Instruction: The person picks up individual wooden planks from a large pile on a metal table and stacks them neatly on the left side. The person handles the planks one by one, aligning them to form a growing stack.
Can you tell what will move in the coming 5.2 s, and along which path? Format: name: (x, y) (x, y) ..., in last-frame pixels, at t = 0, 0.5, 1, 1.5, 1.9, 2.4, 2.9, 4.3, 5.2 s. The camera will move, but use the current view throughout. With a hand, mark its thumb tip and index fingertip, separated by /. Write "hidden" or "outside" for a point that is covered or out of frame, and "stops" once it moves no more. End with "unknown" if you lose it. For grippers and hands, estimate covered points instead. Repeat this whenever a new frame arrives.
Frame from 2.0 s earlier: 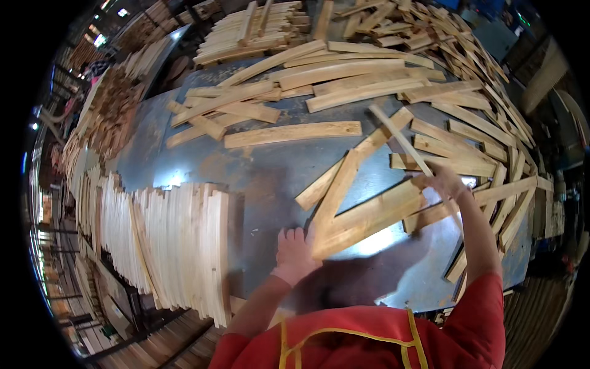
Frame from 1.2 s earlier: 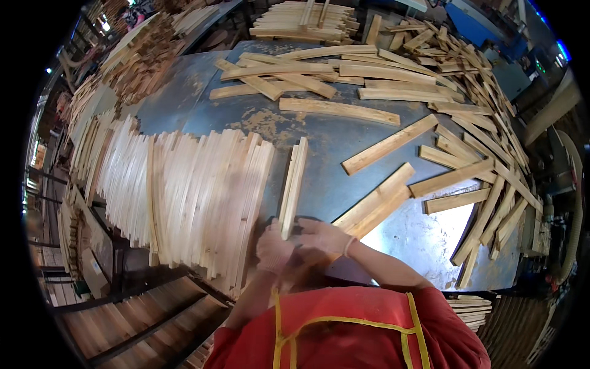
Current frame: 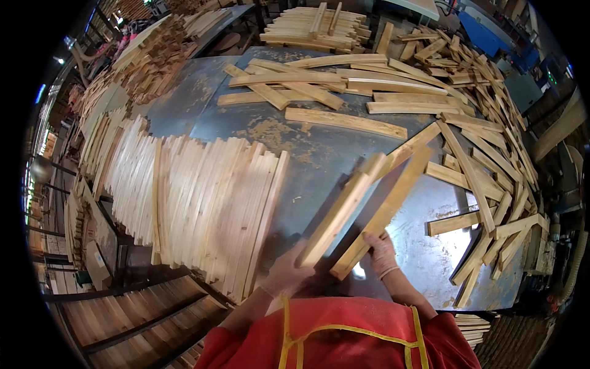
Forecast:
pair of wooden planks: (339, 210) (275, 207) (271, 214) (271, 214) hidden hidden hidden hidden hidden
tan wooden plank: (383, 212) (289, 207) (285, 215) (285, 215) hidden hidden hidden hidden hidden
golden wooden plank: (346, 121) (346, 121) (334, 129) (316, 176) (233, 225) (219, 237) stops
tan wooden plank: (406, 149) (406, 149) (406, 149) (406, 149) (406, 149) (395, 225) (378, 167) (282, 224) hidden
long pale wooden plank: (468, 173) (468, 173) (468, 173) (468, 173) (407, 165) (333, 122) stops
pale wooden plank: hidden hidden hidden hidden (464, 188) (464, 188) (464, 188) (338, 209) (310, 209)
left hand: (310, 269)/(303, 240) (290, 235)/(276, 213) (279, 241)/(279, 223) (285, 240)/(277, 217) (229, 239)/(220, 228) (334, 215)/(327, 184) (365, 225)/(356, 205) (311, 256)/(308, 230) (295, 254)/(291, 229)
right hand: (365, 233)/(368, 227) (294, 250)/(292, 240) (383, 154)/(388, 134) (357, 228)/(363, 218) (378, 220)/(387, 207) (395, 247)/(398, 229) (448, 178)/(458, 158) (393, 179)/(398, 166) (379, 226)/(381, 220)

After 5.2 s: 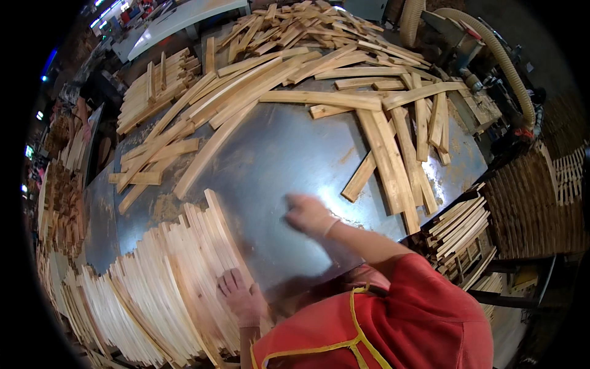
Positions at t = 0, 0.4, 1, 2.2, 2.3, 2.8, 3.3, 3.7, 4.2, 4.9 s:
long wooden plank: (320, 99) (320, 99) (306, 131) (243, 253) (243, 253) hidden hidden hidden hidden hidden
tan wooden plank: (380, 159) (348, 180) (285, 197) (234, 251) (234, 251) hidden hidden hidden hidden hidden
pale wooden plank: (398, 173) (398, 173) (398, 173) (341, 210) (291, 231) (252, 264) (252, 264) (252, 264) hidden hidden
knotty wooden plank: hidden hidden (366, 162) (366, 162) (366, 162) (276, 222) (268, 263) (266, 260) (254, 273) (247, 270)
tan wooden plank: hidden (396, 120) (396, 120) (396, 120) (396, 120) (382, 142) (267, 262) (268, 254) (252, 244) (268, 261)
left hand: (254, 286)/(233, 270) (294, 269)/(274, 248) (294, 261)/(276, 250) (316, 265)/(290, 245) (324, 258)/(294, 241) (298, 254)/(275, 244) (293, 332)/(289, 329) (287, 314)/(295, 307) (266, 300)/(254, 289) (263, 295)/(256, 294)
right hand: (292, 213)/(292, 206) (345, 232)/(349, 212) (303, 172)/(305, 154) (344, 227)/(353, 203) (351, 195)/(358, 184) (375, 149)/(370, 149) (287, 282)/(280, 265) (279, 266)/(278, 253) (269, 277)/(264, 270) (279, 277)/(279, 269)

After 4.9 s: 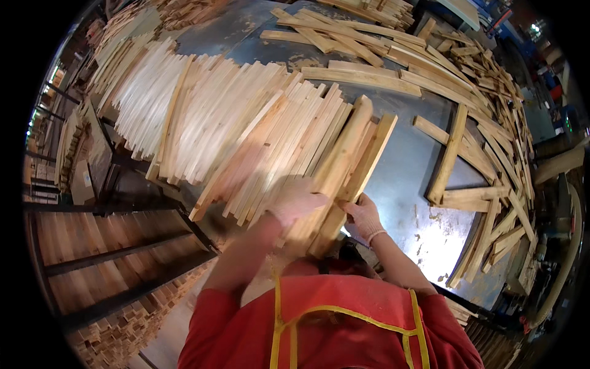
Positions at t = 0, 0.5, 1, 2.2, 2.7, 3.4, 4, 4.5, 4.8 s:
tan wooden plank: (358, 183) (350, 186) (361, 180) (389, 185) (335, 166) (323, 169) hidden hidden hidden
tan wooden plank: (447, 152) (447, 152) (447, 152) (413, 188) (348, 169) (339, 178) stops
tan wooden plank: hidden hidden (479, 169) (479, 169) (479, 169) (449, 176) (400, 203) (399, 203) (387, 201)
dark speckled wooden plank: hidden hidden hidden hidden hidden (447, 174) (397, 191) (425, 203) (419, 196)
left hand: (323, 199)/(311, 193) (235, 180)/(226, 151) (329, 216)/(328, 200) (381, 254)/(380, 232) (278, 230)/(277, 220) (299, 205)/(296, 176) (359, 234)/(353, 216) (360, 245)/(359, 223) (357, 238)/(354, 233)
right hand: (341, 203)/(343, 199) (340, 200)/(341, 196) (344, 205)/(349, 208) (383, 203)/(385, 188) (329, 207)/(335, 194) (419, 222)/(429, 206) (435, 219)/(429, 203) (437, 214)/(418, 212) (418, 221)/(406, 211)

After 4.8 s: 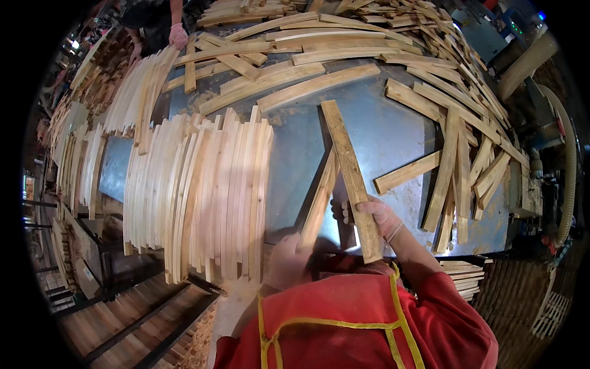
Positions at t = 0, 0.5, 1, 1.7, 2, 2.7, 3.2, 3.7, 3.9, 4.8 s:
tan wooden plank: (319, 198) (274, 182) (262, 193) hidden hidden hidden hidden hidden hidden hidden
dark speckled wooden plank: (350, 180) (330, 171) (273, 194) (273, 194) hidden hidden hidden hidden hidden hidden
tan wooden plank: hidden hidden hidden (387, 169) (373, 165) (309, 201) (269, 196) (269, 196) hidden hidden
tan wooden plank: hidden hidden hidden (415, 105) (404, 113) (318, 200) (278, 197) (278, 197) (278, 197) hidden
pale wooden plank: hidden hidden hidden hidden hidden (419, 113) (403, 124) (391, 160) (352, 154) (285, 182)
tan wooden plank: hidden hidden hidden hidden hidden (453, 206) (453, 206) (417, 189) (364, 165) (294, 185)
left hand: (304, 247)/(301, 241) (273, 240)/(258, 223) (205, 233)/(192, 224) (316, 236)/(302, 204) (341, 216)/(333, 188) (305, 275)/(299, 254) (277, 257)/(263, 235) (349, 226)/(340, 199) (351, 211)/(341, 195) (295, 244)/(280, 219)
right hand: (359, 206)/(347, 199) (344, 217)/(331, 205) (314, 235)/(307, 217) (387, 200)/(398, 185) (416, 143)/(430, 125) (305, 224)/(320, 207) (376, 179)/(382, 169) (392, 183)/(400, 156) (349, 156)/(349, 145) (351, 135)/(347, 118)

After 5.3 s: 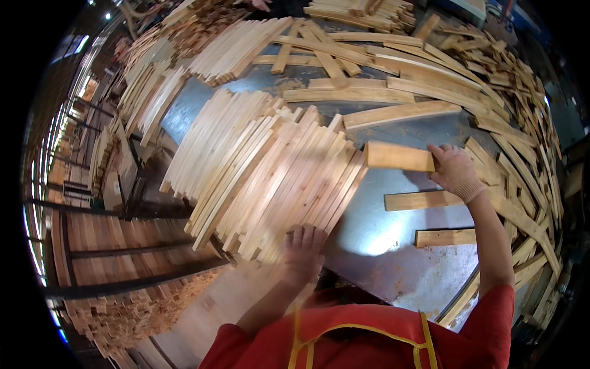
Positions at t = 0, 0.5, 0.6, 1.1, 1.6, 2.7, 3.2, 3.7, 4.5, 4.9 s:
golden wooden plank: (406, 159) (319, 173) (280, 168) hidden hidden hidden hidden hidden hidden hidden
tan wooden plank: hidden (471, 257) (471, 257) (348, 224) (330, 209) hidden hidden hidden hidden hidden
pale wooden plank: hidden hidden hidden (468, 243) (482, 211) (343, 205) (343, 205) hidden hidden hidden
brown wooden plank: (426, 199) (426, 199) (426, 199) (426, 199) (426, 199) (428, 216) (421, 216) (367, 236) (336, 207) hidden
long wooden plank: hidden hidden hidden hidden hidden (459, 153) (402, 149) (416, 184) (373, 204) (354, 204)
pale wooden plank: hidden hidden hidden hidden hidden hidden (431, 149) (412, 240) stops
pale wooden plank: hidden hidden hidden hidden hidden hidden (482, 238) (482, 238) (473, 228) (417, 206)
left hand: (322, 258)/(319, 230) (298, 233)/(290, 205) (262, 223)/(255, 200) (287, 246)/(276, 210) (251, 220)/(245, 197) (339, 264)/(340, 237) (367, 257)/(367, 230) (334, 281)/(338, 269) (339, 264)/(335, 235) (336, 256)/(334, 233)
right hand: (433, 175)/(432, 148) (348, 213)/(352, 201) (337, 239)/(346, 228) (344, 234)/(346, 228) (461, 225)/(479, 211) (393, 225)/(393, 213) (453, 179)/(458, 165) (408, 268)/(405, 260) (469, 221)/(488, 220) (419, 229)/(428, 206)

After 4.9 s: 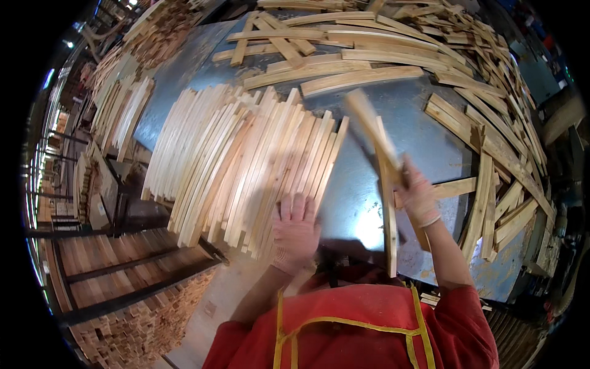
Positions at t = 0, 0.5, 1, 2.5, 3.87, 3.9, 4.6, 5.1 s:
long wooden plank: (327, 175) (330, 187) (330, 187) hidden hidden hidden hidden hidden
pale wooden plank: (387, 198) (392, 195) (352, 197) (333, 178) hidden hidden hidden hidden
pale wooden plank: (387, 161) (224, 173) (219, 180) (219, 180) hidden hidden hidden hidden
knotty wooden plank: hidden hidden (421, 112) (379, 135) (340, 197) (340, 197) (333, 196) (333, 196)
pale wooden plank: hidden hidden hidden hidden (287, 179) (286, 179) (275, 166) (233, 175)
tan wooden plank: hidden hidden hidden hidden hidden hidden (475, 142) (428, 184)
left hand: (316, 225)/(309, 201) (220, 202)/(213, 190) (303, 229)/(289, 202) (324, 234)/(319, 209) (260, 243)/(266, 243) (259, 243)/(265, 243) (265, 181)/(265, 181) (223, 212)/(207, 191)
right hand: (396, 186)/(400, 161) (389, 193)/(408, 172) (341, 208)/(352, 204) (405, 198)/(418, 181) (341, 195)/(338, 189) (340, 196)/(337, 190) (454, 141)/(464, 118) (424, 177)/(424, 179)

